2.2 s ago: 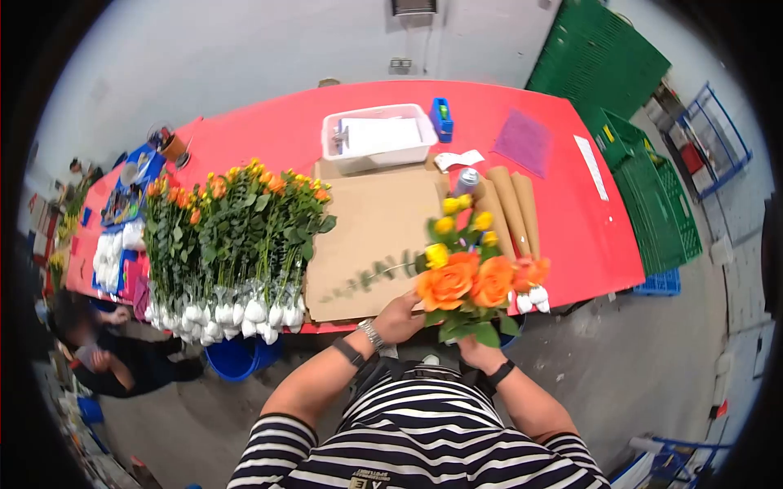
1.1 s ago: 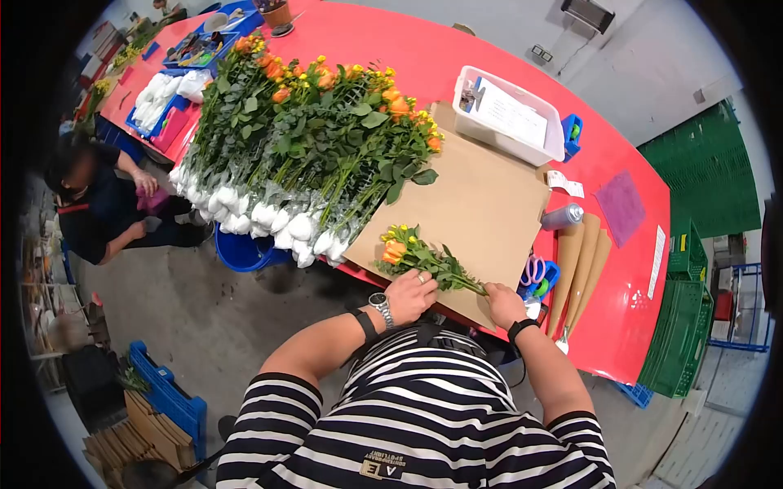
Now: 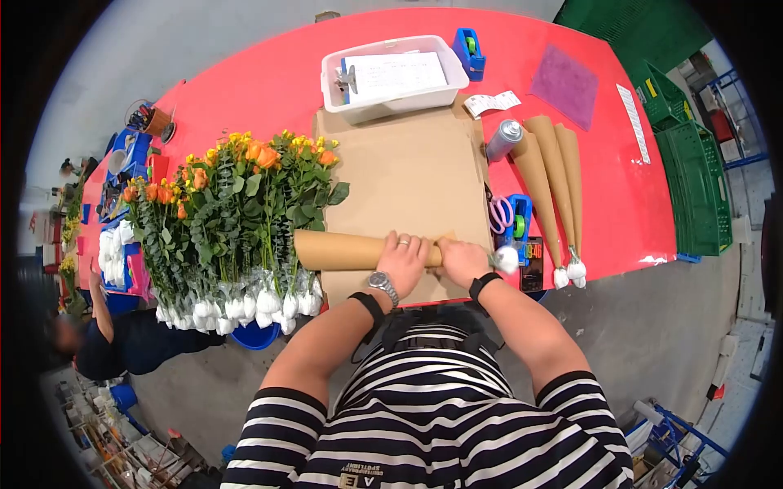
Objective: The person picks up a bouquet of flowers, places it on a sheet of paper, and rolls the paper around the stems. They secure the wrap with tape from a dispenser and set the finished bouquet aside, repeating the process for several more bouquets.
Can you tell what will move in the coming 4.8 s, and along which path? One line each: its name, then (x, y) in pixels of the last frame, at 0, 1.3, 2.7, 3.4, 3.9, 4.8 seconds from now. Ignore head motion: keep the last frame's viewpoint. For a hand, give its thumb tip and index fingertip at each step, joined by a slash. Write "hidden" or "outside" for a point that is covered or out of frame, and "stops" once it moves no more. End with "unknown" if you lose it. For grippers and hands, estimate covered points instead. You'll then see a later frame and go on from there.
orange and yellow rose bouquet: (385, 253) (440, 312) (426, 346) (450, 336) (465, 311) (506, 334)
brown kraft paper sheet: (379, 248) (411, 310) (387, 357) (449, 336) (465, 311) (505, 334)
left hand: (420, 260)/(421, 246) (468, 338)/(457, 312) (464, 354)/(448, 336) (440, 351)/(421, 330) (460, 328)/(441, 312) (515, 337)/(492, 334)
right hand: (436, 272)/(444, 252) (490, 339)/(497, 326) (476, 342)/(483, 325) (523, 242)/(529, 237) (506, 286)/(503, 293) (527, 343)/(533, 332)

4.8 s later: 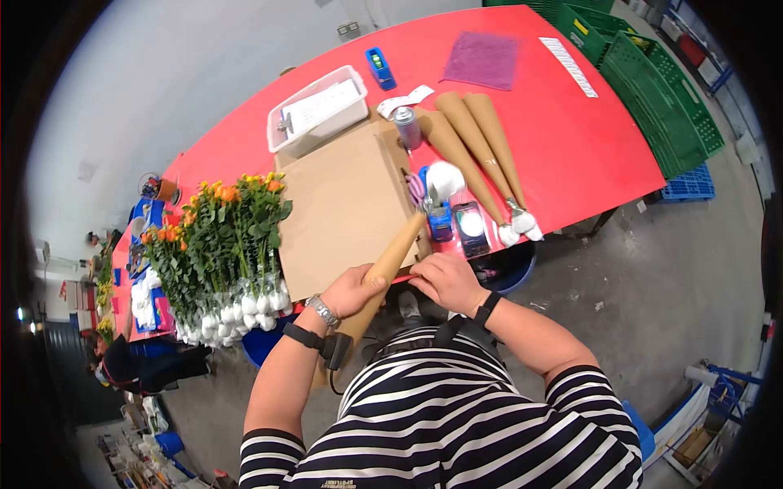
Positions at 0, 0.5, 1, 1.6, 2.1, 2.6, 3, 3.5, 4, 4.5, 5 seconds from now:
orange and yellow rose bouquet: (382, 275) (463, 186) (516, 132) stops
orange and yellow rose bouquet: hidden hidden hidden hidden hidden (197, 260) (183, 272) (202, 250) (252, 236) (351, 242) (351, 219)
brown kraft paper sheet: (382, 275) (458, 180) (514, 127) stops
left hand: (385, 274)/(387, 285) (412, 281)/(406, 257) (308, 341)/(303, 342) (215, 289)/(204, 290) (213, 286)/(205, 285) (212, 289)/(208, 287) (197, 313)/(192, 311) (227, 302)/(221, 291) (301, 280)/(306, 265) (364, 314)/(363, 296) (357, 279)/(345, 254)
right hand: (414, 284)/(416, 271) (507, 253)/(513, 240) (527, 189)/(526, 186) (519, 310)/(518, 314) (508, 363)/(512, 369) (459, 316)/(460, 321) (460, 336)/(463, 340) (379, 291)/(383, 284) (339, 290)/(333, 286) (417, 298)/(412, 278) (401, 280)/(405, 255)

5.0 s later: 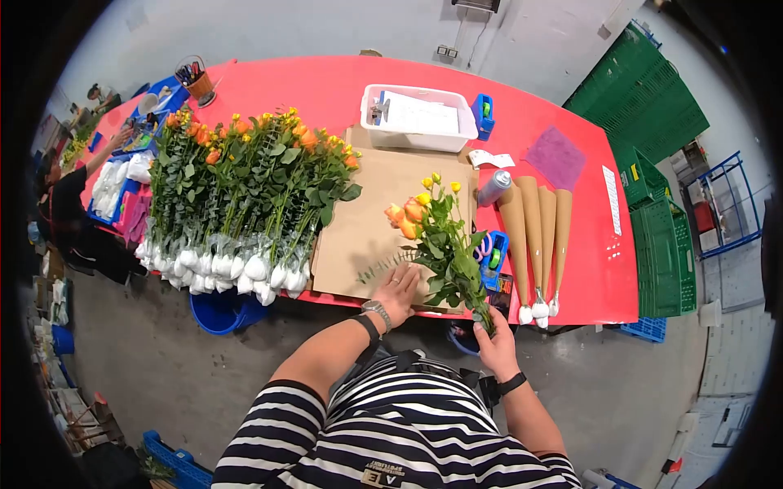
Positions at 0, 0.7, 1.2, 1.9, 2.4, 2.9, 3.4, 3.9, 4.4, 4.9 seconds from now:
orange and yellow rose bouquet: (450, 251) (367, 236) (372, 262) (400, 259) (385, 273) (398, 296) (412, 313) (416, 311) (415, 312) (391, 321)
brown kraft paper sheet: (385, 232) (394, 247) (401, 242) (406, 255) (364, 271) (387, 298) (379, 307) (383, 299) (383, 299) (362, 316)
left hand: (414, 304)/(417, 276) (384, 318)/(388, 311) (381, 292)/(381, 285) (389, 244)/(381, 243) (402, 291)/(397, 284) (416, 315)/(407, 304) (442, 336)/(432, 315) (453, 343)/(439, 319) (448, 338)/(443, 313) (431, 336)/(421, 318)
right hand: (476, 326)/(485, 306) (422, 270)/(423, 257) (432, 293)/(429, 282) (424, 277)/(437, 257) (431, 290)/(439, 276) (443, 301)/(444, 287) (458, 339)/(464, 322) (464, 344)/(473, 332) (456, 349)/(463, 334) (497, 283)/(496, 280)

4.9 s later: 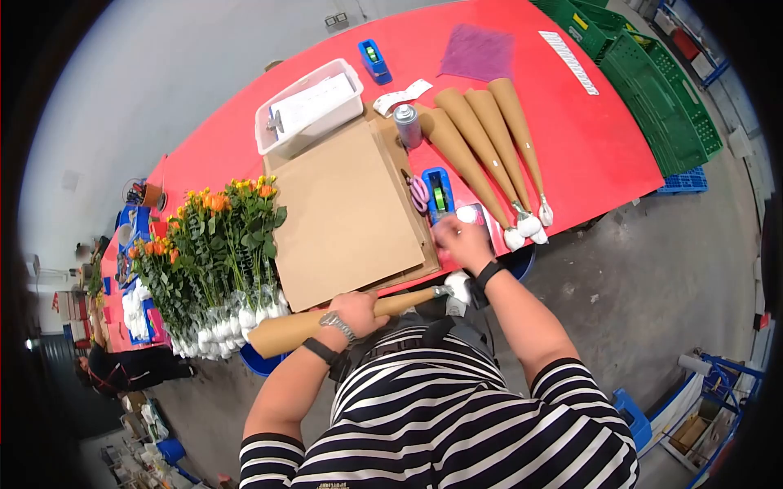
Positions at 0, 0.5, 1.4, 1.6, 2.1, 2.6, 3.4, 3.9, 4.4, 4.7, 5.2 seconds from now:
orange and yellow rose bouquet: (349, 318) (353, 302) (392, 300) (399, 296) (402, 307) (477, 138) (468, 140) stops
orange and yellow rose bouquet: hidden hidden hidden hidden hidden hidden (187, 269) (162, 273) (195, 270) (250, 252) (381, 235)
brown kraft paper sheet: (324, 324) (353, 302) (385, 309) (391, 308) (366, 314) (473, 129) (465, 133) stops
left hand: (386, 319)/(373, 304) (363, 310)/(345, 306) (396, 274)/(411, 307) (398, 271)/(421, 316) (448, 299)/(432, 295) (353, 328)/(345, 321) (205, 286)/(200, 284) (178, 305)/(181, 304) (240, 312)/(245, 292) (298, 304)/(312, 279) (379, 279)/(381, 260)
right hand: (438, 231)/(440, 226) (451, 241)/(453, 245) (414, 287)/(425, 282) (427, 280)/(429, 267) (463, 309)/(462, 284) (509, 199)/(514, 178) (492, 294)/(499, 286) (464, 309)/(468, 303) (326, 304)/(324, 290) (344, 308)/(328, 306) (412, 283)/(402, 270)

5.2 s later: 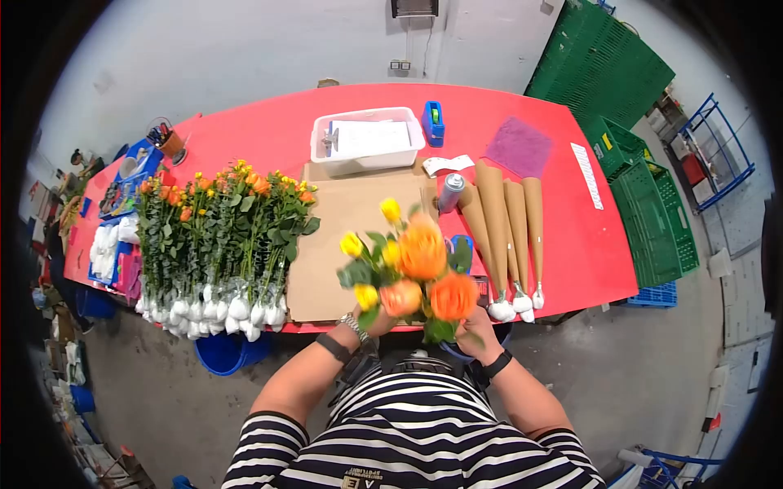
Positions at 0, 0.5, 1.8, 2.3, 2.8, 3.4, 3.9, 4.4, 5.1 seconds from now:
orange and yellow rose bouquet: (422, 275) (348, 272) (328, 271) (347, 303) (380, 327) (396, 331) (395, 327) (388, 322) (363, 330)
brown kraft paper sheet: (349, 238) (354, 251) (338, 279) (344, 312) (355, 328) (365, 330) (355, 324) (349, 317) (339, 333)
left hand: (400, 314)/(406, 298) (372, 325)/(370, 316) (366, 294)/(365, 281) (376, 335)/(377, 323) (397, 347)/(391, 329) (410, 350)/(394, 334) (411, 353)/(398, 333) (401, 341)/(393, 319) (362, 347)/(355, 328)
right hand: (445, 321)/(441, 308) (419, 300)/(416, 286) (384, 302)/(394, 287) (408, 318)/(414, 307) (424, 339)/(430, 328) (425, 338)/(434, 326) (426, 342)/(432, 331) (417, 348)/(430, 336) (466, 281)/(471, 279)

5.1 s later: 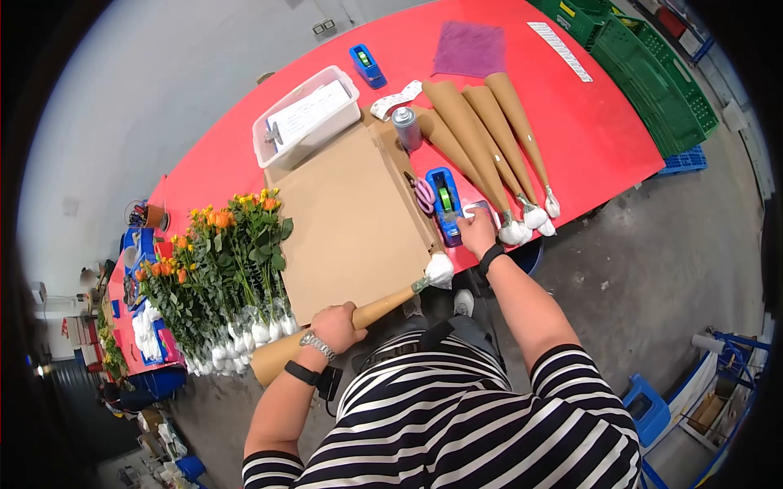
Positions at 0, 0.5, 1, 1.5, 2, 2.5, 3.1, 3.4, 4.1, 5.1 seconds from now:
orange and yellow rose bouquet: (351, 322) (360, 303) (380, 275) (409, 282) (497, 154) (490, 125) (472, 130) stops
orange and yellow rose bouquet: hidden hidden hidden hidden hidden hidden (219, 272) (205, 268) (293, 250) (325, 274)
brown kraft paper sheet: (336, 329) (360, 303) (378, 280) (404, 288) (492, 146) (486, 119) (469, 124) stops
brown kraft paper sheet: (350, 230) (350, 230) (350, 230) (350, 230) (350, 230) (350, 230) (350, 230) (350, 230) (350, 230) (349, 248)
left hand: (363, 334)/(351, 317) (367, 321)/(352, 308) (391, 299)/(382, 278) (411, 267)/(419, 292) (432, 295)/(426, 264) (294, 332)/(289, 335) (226, 295)/(218, 292) (210, 306)/(205, 302) (266, 327)/(269, 305) (356, 322)/(356, 315)
right hand: (458, 217)/(465, 212) (458, 246)/(458, 253) (388, 280)/(399, 280) (438, 290)/(441, 278) (535, 217)/(536, 208) (518, 183)/(518, 180) (498, 278)/(501, 274) (458, 284)/(459, 280) (348, 289)/(341, 271) (384, 260)/(380, 253)

